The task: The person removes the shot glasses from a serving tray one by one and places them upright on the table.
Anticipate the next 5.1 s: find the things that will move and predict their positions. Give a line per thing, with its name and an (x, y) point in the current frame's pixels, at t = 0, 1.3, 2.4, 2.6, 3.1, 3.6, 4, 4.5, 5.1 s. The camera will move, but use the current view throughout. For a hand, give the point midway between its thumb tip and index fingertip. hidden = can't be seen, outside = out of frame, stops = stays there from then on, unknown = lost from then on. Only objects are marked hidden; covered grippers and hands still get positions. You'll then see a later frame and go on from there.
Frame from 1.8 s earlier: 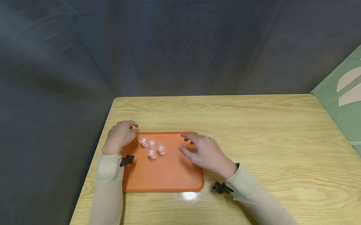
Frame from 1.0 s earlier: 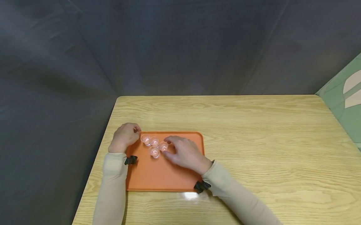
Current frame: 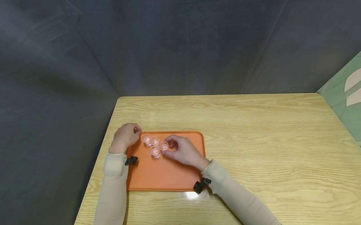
clear shot glass: (164, 147) (178, 141) (222, 134) (232, 132) (247, 131) stops
right hand: (167, 148) (181, 141) (226, 133) (237, 131) (252, 129) (252, 130) (253, 127) (237, 121) (190, 134)

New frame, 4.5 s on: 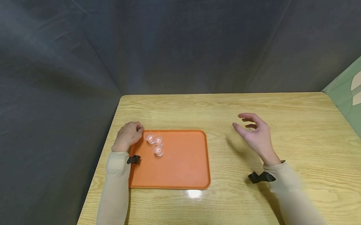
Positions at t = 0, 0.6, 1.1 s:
right hand: (240, 120) (193, 133) (169, 144)

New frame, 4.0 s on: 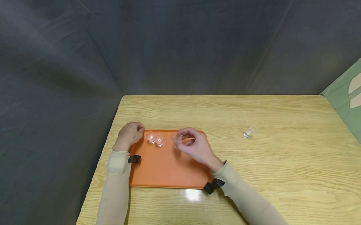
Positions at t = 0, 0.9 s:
clear shot glass: (178, 142) (223, 124)
right hand: (181, 139) (228, 120)

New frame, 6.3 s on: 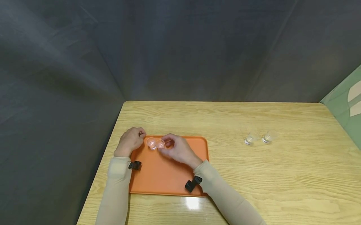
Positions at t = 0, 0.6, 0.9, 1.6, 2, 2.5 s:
clear shot glass: (161, 144) (161, 144) (165, 143) (178, 141) (187, 142) (207, 142)
right hand: (163, 146) (165, 144) (168, 143) (182, 140) (191, 139) (212, 140)

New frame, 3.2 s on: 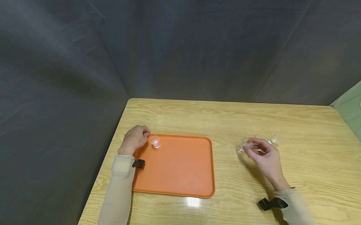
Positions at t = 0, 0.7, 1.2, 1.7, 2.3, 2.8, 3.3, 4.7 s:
clear shot glass: (244, 146) (255, 147) (261, 148) (261, 150) stops
right hand: (251, 144) (262, 145) (267, 147) (267, 149) (256, 142) (218, 141) (180, 145) (158, 142)

